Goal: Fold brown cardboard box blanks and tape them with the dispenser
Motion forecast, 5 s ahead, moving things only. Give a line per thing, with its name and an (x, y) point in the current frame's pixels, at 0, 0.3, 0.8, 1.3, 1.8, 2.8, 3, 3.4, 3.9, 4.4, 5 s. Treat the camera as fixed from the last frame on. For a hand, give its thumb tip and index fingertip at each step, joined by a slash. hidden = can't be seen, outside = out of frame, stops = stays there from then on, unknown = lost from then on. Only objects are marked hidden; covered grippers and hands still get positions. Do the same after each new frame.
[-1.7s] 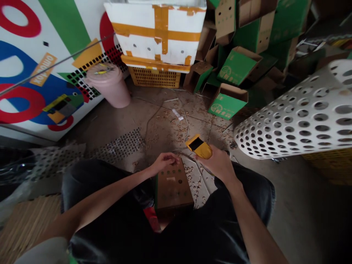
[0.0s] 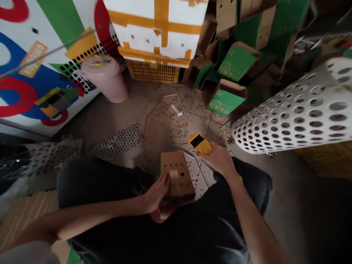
left hand: (171, 201)/(174, 177) (170, 205)/(172, 179) (172, 203)/(172, 179) (162, 180)/(165, 177) (163, 177)/(166, 177) (164, 178)/(167, 177) (164, 179)/(166, 178) (169, 178)/(168, 177) (173, 167)/(173, 164) (174, 153)/(172, 153) (175, 147)/(175, 148)

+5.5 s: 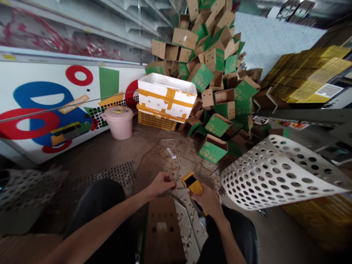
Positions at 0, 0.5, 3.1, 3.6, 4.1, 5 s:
yellow tape dispenser: (193, 184) (200, 177) (198, 180) stops
left hand: (179, 183)/(173, 184) (182, 179)/(182, 180) (179, 170)/(175, 178) (173, 166)/(173, 173) (170, 170)/(171, 172) (170, 162)/(169, 163)
right hand: (191, 192)/(196, 188) (197, 181)/(202, 182) (196, 186)/(201, 185) stops

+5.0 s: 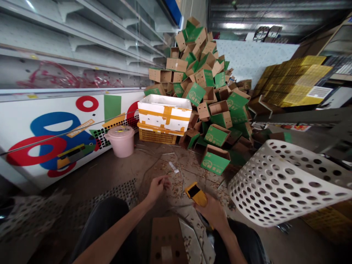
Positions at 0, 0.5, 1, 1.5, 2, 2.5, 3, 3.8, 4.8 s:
brown cardboard box: (167, 242) (167, 242) (167, 242) (167, 242) (169, 248) (162, 209) (164, 194) (163, 192) (162, 191)
yellow tape dispenser: (196, 195) (197, 196) (196, 196) (196, 196) (195, 197) (198, 197) (200, 200) (199, 203) (198, 204)
left hand: (168, 177)/(169, 178) (172, 180)/(171, 187) (171, 183)/(171, 183) (167, 170)/(170, 187) outside/(182, 249) (160, 245)/(166, 214) (158, 197)/(163, 180) (157, 193)/(161, 175) (156, 190)/(155, 191)
right hand: (196, 203)/(201, 200) (196, 204)/(201, 200) (195, 204)/(200, 200) (195, 205)/(200, 200) (195, 205)/(200, 202) (195, 206)/(203, 204) (198, 209)/(206, 205) (198, 211)/(204, 207) (197, 212)/(203, 207)

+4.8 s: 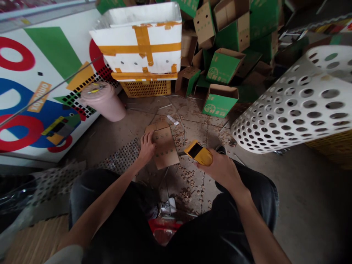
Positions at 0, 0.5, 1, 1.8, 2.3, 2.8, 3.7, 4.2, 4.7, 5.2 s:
brown cardboard box: (162, 146) (164, 148) (167, 163) (162, 168) stops
left hand: (156, 146)/(156, 147) (159, 151)/(160, 150) (166, 162)/(167, 163) (165, 152)/(167, 156) (165, 149)/(167, 154) (163, 149)/(168, 152) (164, 152)/(169, 151) (165, 152)/(169, 152) (163, 150)/(168, 152) (161, 147)/(166, 152)

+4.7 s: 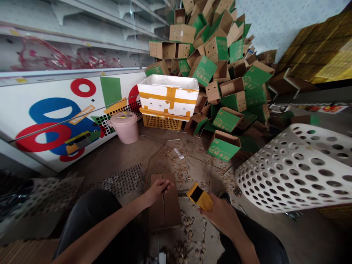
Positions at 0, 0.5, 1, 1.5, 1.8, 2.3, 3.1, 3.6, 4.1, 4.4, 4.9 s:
left hand: (171, 182)/(173, 186) (170, 179)/(172, 185) (169, 176)/(169, 183) (169, 175)/(168, 185) (169, 174)/(170, 184) (169, 177)/(168, 182) (168, 177)/(170, 179) (168, 176)/(170, 180) (164, 168)/(168, 174) (169, 175)/(167, 176) (166, 170)/(166, 177)

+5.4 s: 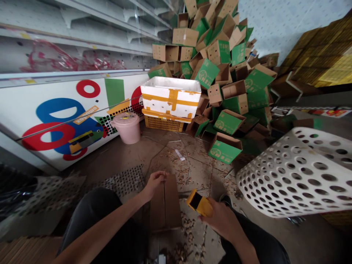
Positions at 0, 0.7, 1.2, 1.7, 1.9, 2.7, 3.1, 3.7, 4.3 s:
brown cardboard box: (166, 204) (165, 202) (165, 190) (165, 183) stops
yellow tape dispenser: (200, 203) (200, 206) (199, 204) (201, 206) (203, 208) (208, 213) stops
left hand: (168, 175)/(167, 176) (172, 231)/(171, 209) (162, 193)/(172, 185) (170, 184)/(171, 167) (170, 181)/(172, 166) (169, 177)/(172, 166) (168, 176)/(172, 166) (169, 176)/(174, 164) (169, 177)/(170, 176)
right hand: (203, 216)/(205, 205) (203, 218)/(206, 207) (202, 217)/(206, 207) (203, 218)/(207, 207) (206, 220)/(209, 209) (211, 226)/(216, 216) (211, 227)/(215, 215) stops

